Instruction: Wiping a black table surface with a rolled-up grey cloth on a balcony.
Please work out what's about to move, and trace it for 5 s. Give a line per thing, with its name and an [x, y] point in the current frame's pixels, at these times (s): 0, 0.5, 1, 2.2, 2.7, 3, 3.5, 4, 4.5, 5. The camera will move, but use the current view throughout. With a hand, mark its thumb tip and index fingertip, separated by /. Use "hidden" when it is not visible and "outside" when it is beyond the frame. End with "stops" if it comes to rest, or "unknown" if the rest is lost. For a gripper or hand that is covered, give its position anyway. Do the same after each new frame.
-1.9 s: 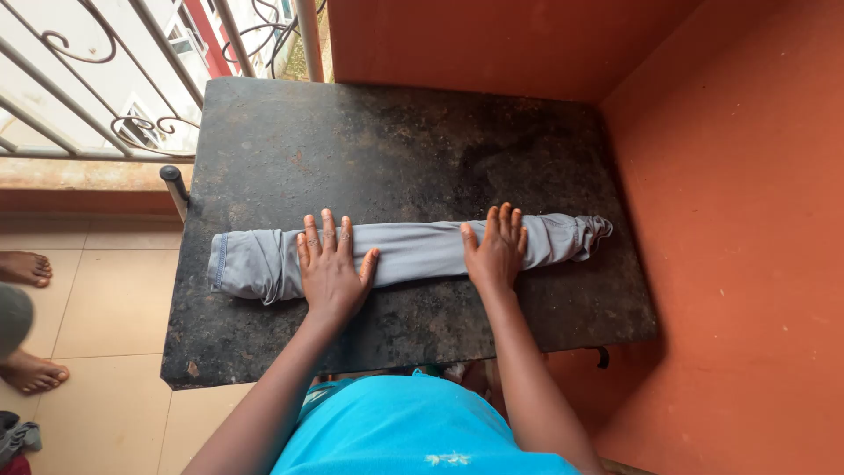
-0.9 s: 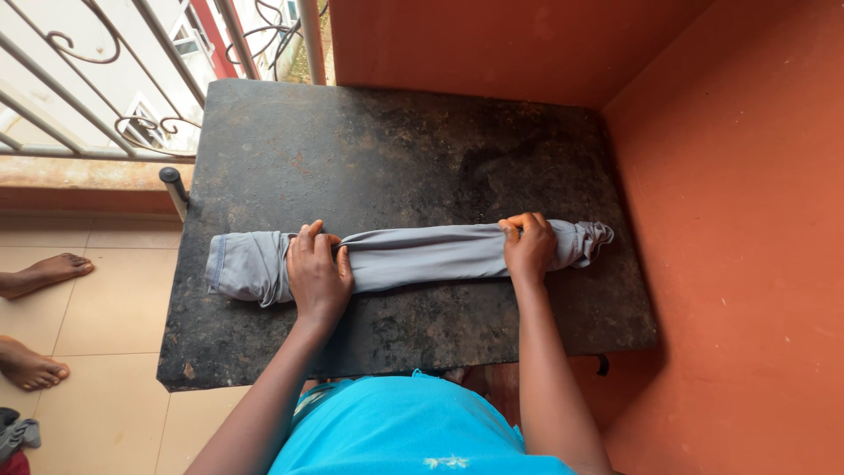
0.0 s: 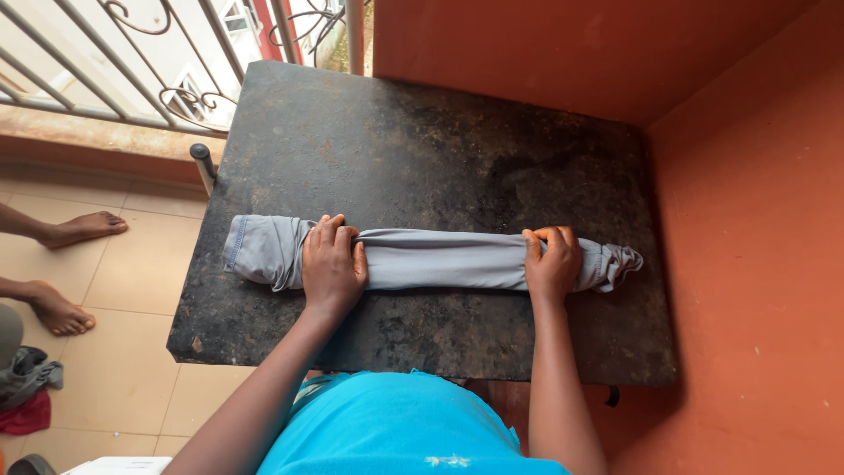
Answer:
grey cloth garment: [430, 259] [434, 260] [434, 260] [431, 261] [430, 262] [430, 260] [431, 261] [435, 264] [439, 261] [457, 261]
left hand: [360, 244]/[353, 233] [361, 245]/[354, 234] [360, 247]/[354, 236] [359, 252]/[354, 234] [331, 240]/[304, 214] [316, 236]/[291, 210] [306, 229]/[263, 202] [311, 244]/[269, 229] [321, 257]/[308, 257] [365, 224]/[360, 225]
right hand: [525, 230]/[537, 239] [535, 232]/[539, 236] [537, 236]/[542, 236] [546, 230]/[547, 225] [350, 240]/[341, 220] [333, 245]/[335, 214] [336, 247]/[339, 214] [336, 248]/[340, 215] [338, 245]/[341, 217] [399, 209]/[381, 198]

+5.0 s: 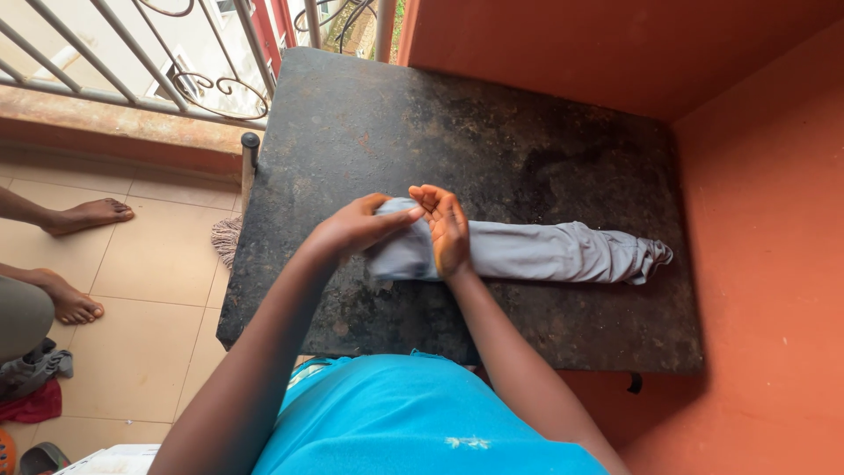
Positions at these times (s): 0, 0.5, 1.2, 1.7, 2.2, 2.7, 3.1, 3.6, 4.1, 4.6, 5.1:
grey cloth garment: [501, 249] [528, 249] [541, 248] [520, 248] [526, 247] [525, 248] [523, 246] [524, 245] [521, 244] [530, 245] [522, 249]
left hand: [417, 213]/[403, 214] [418, 213]/[420, 205] [441, 245]/[438, 235] [432, 237]/[430, 233] [446, 245]/[439, 231] [440, 234]/[435, 228] [432, 227]/[426, 228] [451, 246]/[436, 246] [448, 265]/[444, 241] [445, 245]/[421, 250] [429, 231]/[419, 210]
right hand: [445, 198]/[423, 188] [527, 203]/[474, 185] [485, 224]/[502, 218] [516, 223]/[512, 215] [502, 238]/[500, 222] [508, 228]/[510, 223] [513, 221]/[520, 224] [496, 232]/[503, 220] [486, 257]/[491, 232] [485, 237]/[477, 216] [456, 235]/[443, 214]

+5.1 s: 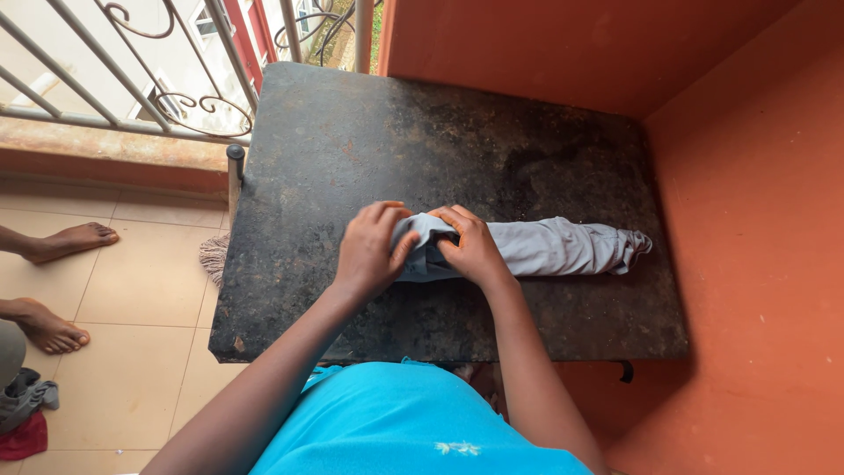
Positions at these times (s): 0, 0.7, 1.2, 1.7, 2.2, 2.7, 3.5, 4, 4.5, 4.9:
left hand: [416, 236]/[405, 216] [423, 260]/[421, 221] [434, 236]/[431, 206] [432, 243]/[429, 213] [435, 242]/[431, 215] [432, 243]/[430, 216] [429, 244]/[425, 215] stops
right hand: [443, 238]/[429, 218] [474, 246]/[459, 238] [437, 215]/[442, 193] [436, 225]/[437, 207] [440, 226]/[442, 209] [440, 226]/[440, 211] [439, 226]/[439, 210] [442, 225]/[455, 204] stops

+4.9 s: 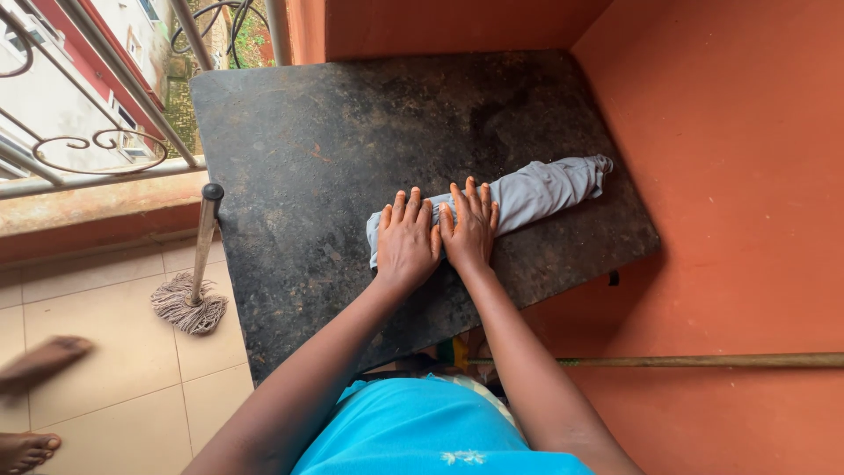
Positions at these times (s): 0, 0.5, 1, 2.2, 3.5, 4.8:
grey cloth garment: [500, 206] [505, 198] [482, 212] stops
left hand: [437, 229]/[426, 200] [438, 226]/[427, 197] [427, 232]/[419, 204] [479, 224]/[467, 190] [479, 222]/[468, 190] [413, 194]/[405, 185]
right hand: [443, 207]/[454, 185] [444, 204]/[457, 181] [461, 198]/[478, 171] [537, 170]/[541, 170] [570, 171]/[580, 174] [518, 186]/[545, 165]

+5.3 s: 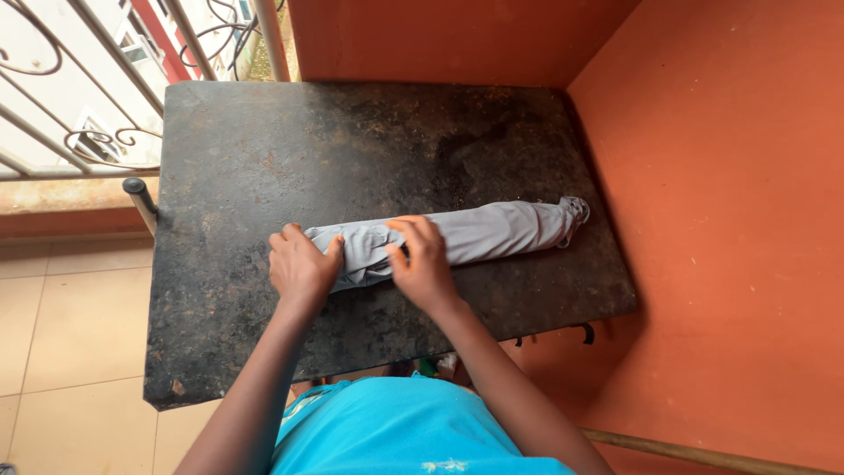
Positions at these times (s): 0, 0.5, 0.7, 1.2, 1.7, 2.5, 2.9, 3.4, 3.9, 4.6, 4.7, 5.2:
left hand: [339, 239]/[294, 232] [349, 234]/[330, 241] [353, 219]/[338, 221] [354, 216]/[357, 214] [366, 242]/[360, 219] [394, 263]/[387, 232] [388, 291]/[396, 219] [412, 293]/[410, 270] [406, 241]/[399, 208] [412, 247]/[399, 212] stops
right hand: [390, 247]/[391, 227] [355, 300]/[374, 220] [360, 271]/[381, 215] [386, 231]/[386, 225] [393, 247]/[403, 237] [422, 256]/[441, 234] [448, 271]/[454, 261] [461, 259]/[451, 263] [402, 243]/[404, 213] [461, 230]/[469, 205] [469, 224]/[474, 208] [450, 216]/[453, 215]

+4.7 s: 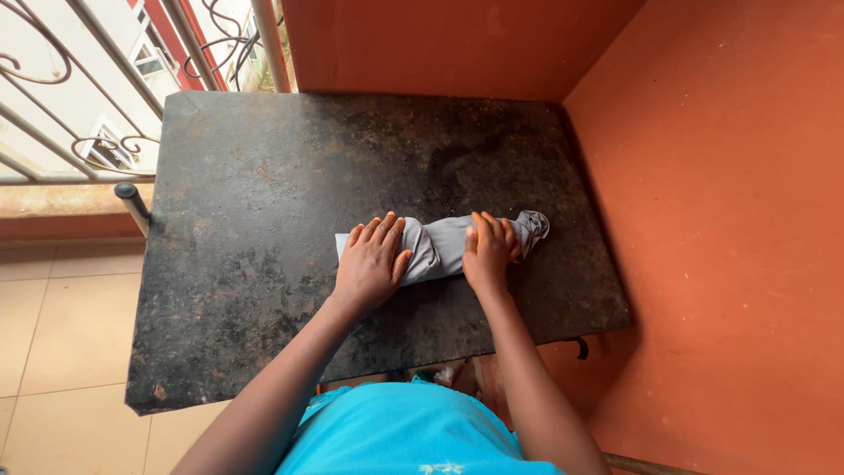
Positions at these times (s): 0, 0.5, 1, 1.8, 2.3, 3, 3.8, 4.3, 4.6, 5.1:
left hand: [409, 252]/[398, 218] [410, 251]/[398, 217] [409, 251]/[397, 219] [402, 244]/[390, 217] [349, 240]/[316, 231] [372, 217]/[357, 208] [401, 226]/[407, 232] [414, 249]/[402, 234] [416, 254]/[399, 235] [419, 255]/[393, 233]
right hand: [469, 231]/[474, 215] [449, 222]/[453, 221] [499, 221]/[509, 215] [448, 219]/[444, 220] [407, 234]/[411, 228] [383, 277]/[413, 215] [452, 249]/[448, 231] [465, 256]/[453, 234] [479, 241]/[464, 234] [467, 252]/[478, 249]

